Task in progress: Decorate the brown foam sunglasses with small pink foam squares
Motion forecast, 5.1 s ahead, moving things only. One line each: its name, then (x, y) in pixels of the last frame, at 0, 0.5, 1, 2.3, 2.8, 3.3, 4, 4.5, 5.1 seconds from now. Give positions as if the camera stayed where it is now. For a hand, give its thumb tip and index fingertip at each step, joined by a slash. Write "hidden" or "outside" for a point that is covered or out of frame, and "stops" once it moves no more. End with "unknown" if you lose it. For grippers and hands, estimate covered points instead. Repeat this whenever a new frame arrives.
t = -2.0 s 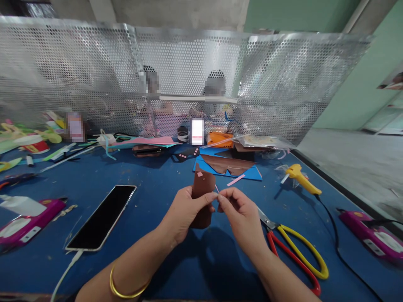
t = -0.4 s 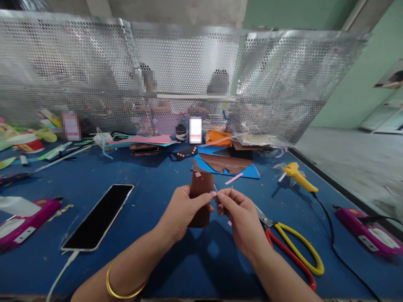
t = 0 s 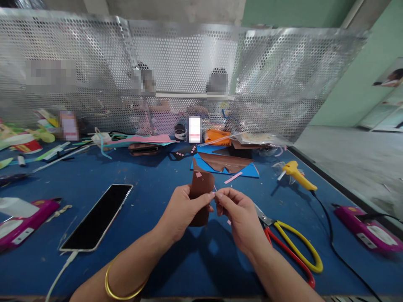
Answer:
brown foam sunglasses: (201, 193) (206, 201) (207, 201) (202, 197) (204, 199) (201, 203) (200, 207) (201, 208) (211, 212)
small pink foam square: (213, 194) (216, 186) (215, 187) hidden (233, 227) (219, 206) (219, 202) (217, 201) (228, 200)
left hand: (217, 194)/(212, 200) (213, 189)/(215, 192) (212, 189)/(214, 199) (206, 181)/(210, 189) (209, 184)/(212, 192) (219, 196)/(214, 194) (221, 201)/(214, 195) (220, 202)/(214, 194) (222, 210)/(223, 203)
right hand: (215, 192)/(216, 201) (219, 187)/(218, 190) (218, 186)/(218, 192) (227, 246)/(223, 244) (236, 226)/(234, 232) (221, 204)/(223, 214) (221, 202)/(221, 204) (220, 202)/(219, 207) (231, 200)/(231, 207)

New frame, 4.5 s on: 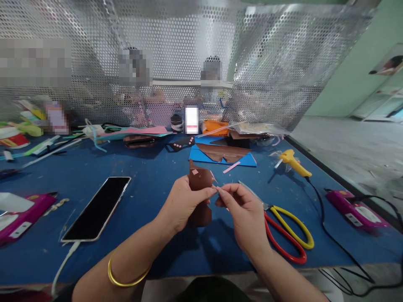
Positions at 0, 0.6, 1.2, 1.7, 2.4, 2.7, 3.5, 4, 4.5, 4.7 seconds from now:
brown foam sunglasses: (200, 195) (210, 199) (211, 192) (212, 193) (212, 193) (213, 193) (213, 193) (214, 193) (214, 192) (211, 191)
small pink foam square: (216, 189) (227, 187) (223, 186) (221, 185) (221, 185) (221, 185) (222, 185) (222, 185) (222, 185) (219, 184)
left hand: (219, 189)/(212, 182) (221, 197)/(222, 190) (223, 187)/(221, 190) (222, 186)/(220, 192) (222, 186)/(221, 193) (221, 187)/(221, 192) (222, 188)/(221, 194) (222, 189)/(221, 194) (221, 188)/(220, 193) (219, 186)/(218, 190)
right hand: (218, 189)/(218, 194) (229, 187)/(230, 193) (226, 185)/(226, 191) (226, 185)/(226, 190) (225, 186)/(227, 190) (228, 186)/(230, 186) (224, 184)/(230, 178) (225, 184)/(232, 178) (238, 182)/(245, 172) (231, 182)/(235, 174)

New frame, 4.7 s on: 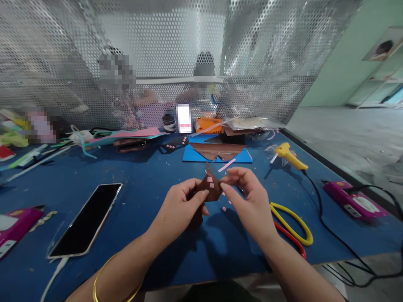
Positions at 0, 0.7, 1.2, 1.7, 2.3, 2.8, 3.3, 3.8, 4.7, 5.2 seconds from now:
brown foam sunglasses: (203, 194) (198, 194) (200, 193) (198, 197) (199, 196) (198, 189) (195, 187) (193, 185) (194, 187) (195, 187)
yellow hot glue gun: (289, 155) (289, 155) (289, 155) (289, 155) (289, 155) (289, 155) (290, 154) (288, 153) (237, 210) (236, 216)
small pink foam square: (212, 185) (207, 181) (209, 182) (205, 185) (206, 185) (207, 175) (201, 168) (199, 166) (201, 168) (202, 169)
left hand: (211, 188)/(211, 192) (209, 187)/(210, 186) (209, 186)/(210, 183) (208, 185)/(206, 187) (209, 184)/(208, 187) (206, 187)/(205, 195) (202, 180)/(203, 185) (200, 178)/(199, 188) (202, 180)/(204, 183) (202, 181)/(205, 184)
right hand: (224, 183)/(228, 174) (210, 189)/(213, 182) (209, 189)/(213, 184) (206, 195)/(211, 187) (207, 193)/(212, 186) (229, 188)/(231, 179) (288, 160)/(292, 154) (288, 160)/(287, 154) (227, 215)/(227, 210) (226, 216)/(227, 212)

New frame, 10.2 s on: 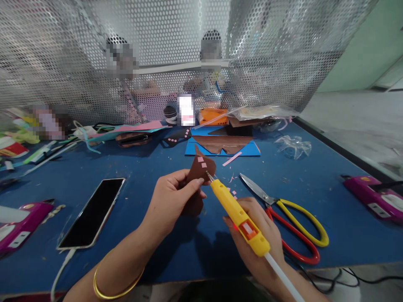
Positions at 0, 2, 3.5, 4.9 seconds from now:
yellow hot glue gun: (239, 216) hidden (303, 147) (303, 147)
small pink foam square: hidden (230, 207) (227, 207) (207, 189)

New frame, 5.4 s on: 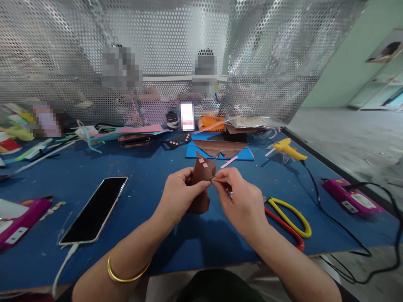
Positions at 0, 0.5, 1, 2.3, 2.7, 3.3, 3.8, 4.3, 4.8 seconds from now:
small pink foam square: (205, 165) (204, 163) (206, 164) (213, 169) (214, 170) (214, 171) stops
small pink foam square: (211, 180) (213, 180) (215, 179) (216, 176) (217, 176) stops
left hand: (214, 182)/(208, 177) (214, 179)/(209, 175) (214, 179)/(210, 176) (215, 181)/(214, 181) (216, 182)/(214, 181) (217, 182)/(215, 181) stops
right hand: (216, 182)/(217, 180) (214, 184)/(216, 187) (215, 181)/(216, 186) (218, 178)/(219, 182) (218, 177)/(220, 183) (219, 177)/(222, 183) (222, 176)/(229, 171) stops

